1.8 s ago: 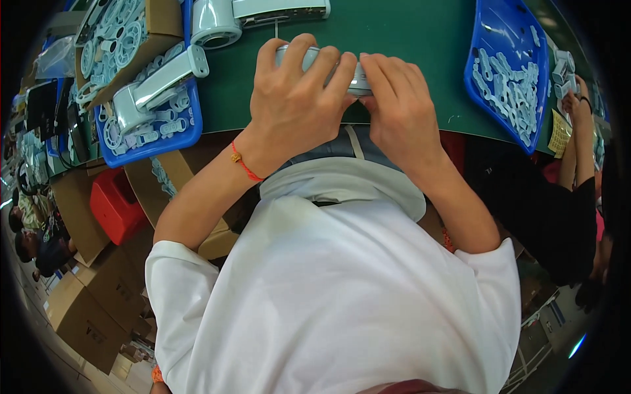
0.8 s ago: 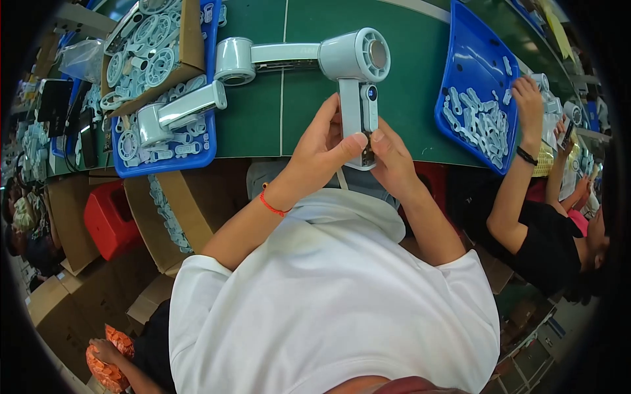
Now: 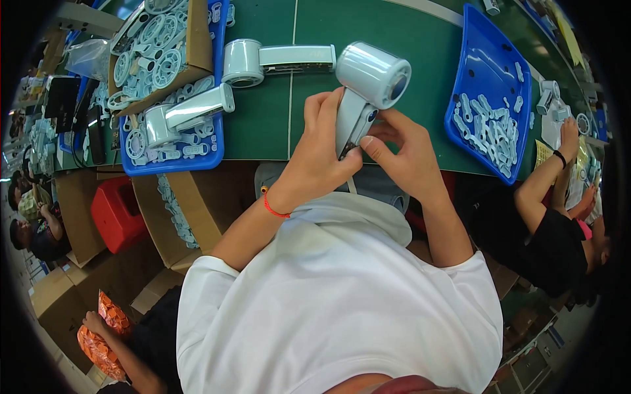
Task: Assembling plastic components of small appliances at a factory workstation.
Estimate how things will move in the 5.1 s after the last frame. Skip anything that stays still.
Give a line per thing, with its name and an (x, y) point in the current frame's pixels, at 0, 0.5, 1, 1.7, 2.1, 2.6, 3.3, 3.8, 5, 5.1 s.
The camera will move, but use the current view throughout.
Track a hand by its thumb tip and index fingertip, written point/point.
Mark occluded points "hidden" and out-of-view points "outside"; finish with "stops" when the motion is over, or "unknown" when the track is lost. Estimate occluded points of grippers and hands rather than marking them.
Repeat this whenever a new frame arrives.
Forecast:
light blue handheld fan: (363, 98) (374, 103) (424, 128) (417, 137) (361, 78) (338, 86) (349, 108) (348, 107) (357, 111) (357, 110)
left hand: (351, 151)/(344, 90) (363, 152)/(356, 95) (341, 128)/(339, 89) (335, 97)/(339, 88) (356, 124)/(344, 89) (343, 121)/(348, 97) (361, 132)/(363, 94) (356, 125)/(358, 94) (354, 127)/(352, 94) (355, 126)/(353, 96)
right hand: (362, 143)/(362, 117) (376, 135)/(372, 107) (378, 122)/(392, 98) (359, 134)/(367, 117) (354, 132)/(368, 71) (347, 131)/(360, 72) (380, 131)/(376, 96) (382, 125)/(378, 93) (373, 124)/(371, 95) (374, 122)/(372, 94)

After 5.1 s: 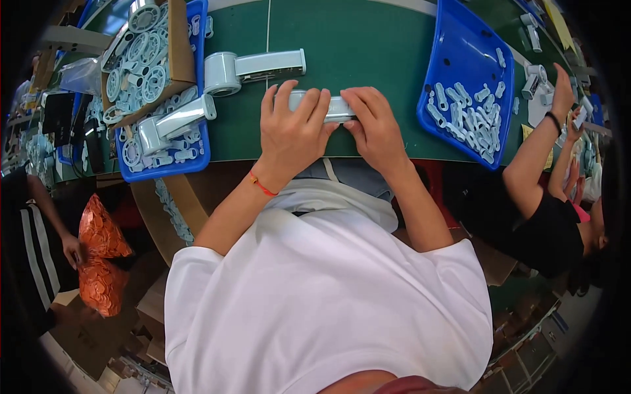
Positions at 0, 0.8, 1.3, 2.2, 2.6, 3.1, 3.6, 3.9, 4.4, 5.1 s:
light blue handheld fan: (331, 107) (326, 104) (321, 105) (351, 90) (351, 92) (417, 105) (443, 124) (365, 88) (337, 87) (339, 99)
left hand: (331, 122)/(326, 95) (332, 116)/(325, 92) (331, 117)/(325, 93) (357, 145)/(340, 99) (343, 140)/(332, 103) (329, 110)/(323, 113) (335, 119)/(332, 118) (326, 116)/(326, 100) (336, 122)/(334, 91) (331, 122)/(327, 102)
right hand: (349, 118)/(344, 92) (352, 114)/(339, 85) (352, 111)/(334, 89) (358, 121)/(348, 103) (354, 127)/(350, 104) (380, 101)/(393, 87) (363, 111)/(374, 101) (333, 123)/(346, 96) (336, 138)/(352, 75) (344, 148)/(322, 113)

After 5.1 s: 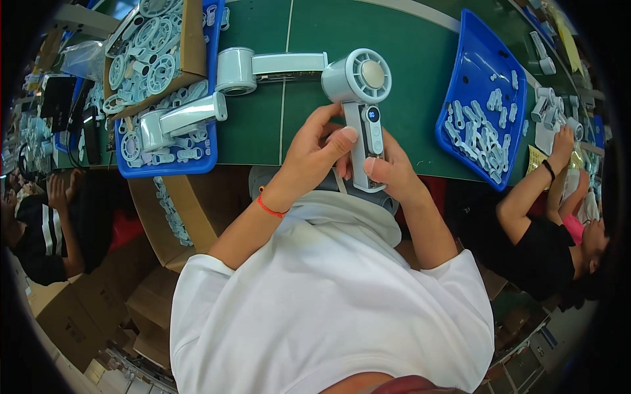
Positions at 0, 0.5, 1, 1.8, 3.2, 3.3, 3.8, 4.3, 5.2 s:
light blue handheld fan: (361, 110) (345, 123) (336, 123) (356, 104) (337, 113) (335, 115) (345, 122) (349, 122) (353, 122)
left hand: (352, 134)/(347, 111) (344, 142)/(359, 116) (339, 134)/(350, 110) (363, 139)/(355, 103) (343, 143)/(344, 115) (348, 148)/(347, 133) (355, 144)/(359, 112) (357, 140)/(361, 112) (360, 144)/(336, 91)
right hand: (366, 164)/(341, 122) (376, 158)/(367, 111) (376, 155)/(361, 111) (359, 165)/(363, 107) (349, 165)/(356, 105) (358, 161)/(358, 103) (377, 146)/(376, 114) (373, 141)/(376, 112) (358, 160)/(378, 120)

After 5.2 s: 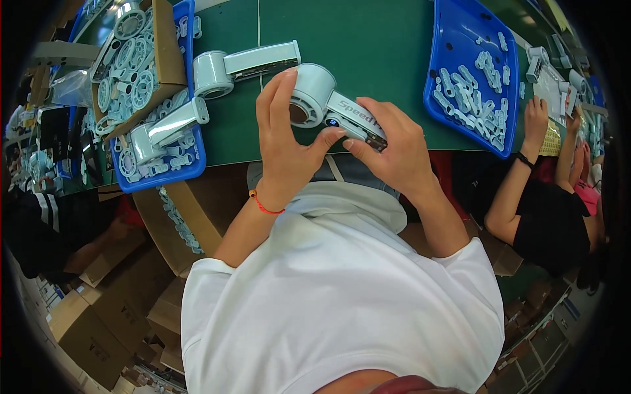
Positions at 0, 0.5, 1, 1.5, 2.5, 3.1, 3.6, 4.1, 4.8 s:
light blue handheld fan: (333, 105) (337, 119) (333, 119) (335, 121) (337, 94) (340, 91) (339, 88) (341, 88) (348, 86)
left hand: (344, 126)/(308, 76) (348, 139)/(346, 105) (344, 137)/(344, 109) (349, 140)/(347, 111) (345, 128)/(340, 92) (349, 128)/(330, 89) (347, 149)/(313, 81) (345, 149)/(311, 81) (344, 144)/(323, 80)
right hand: (346, 143)/(361, 100) (366, 141)/(362, 105) (365, 137)/(359, 107) (361, 142)/(358, 104) (343, 142)/(361, 89) (344, 135)/(354, 92) (348, 121)/(339, 85) (363, 120)/(343, 85) (350, 115)/(343, 72)

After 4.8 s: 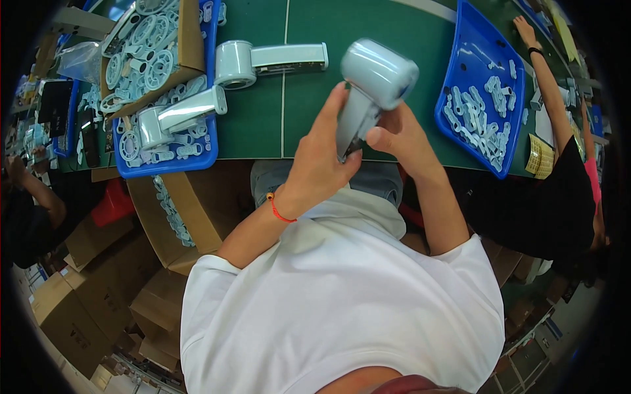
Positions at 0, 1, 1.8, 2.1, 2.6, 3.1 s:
light blue handheld fan: (368, 98) (410, 107) (352, 101) (334, 111) stops
left hand: (356, 153)/(345, 89) (340, 128)/(342, 115) (355, 142)/(332, 93) (344, 143)/(338, 104) (315, 133)/(324, 105) (319, 133)/(325, 112)
right hand: (370, 127)/(363, 83) (367, 107)/(374, 97) (379, 105)/(335, 86) (339, 170)/(353, 88) (330, 168)/(350, 86) (331, 161)/(350, 90)

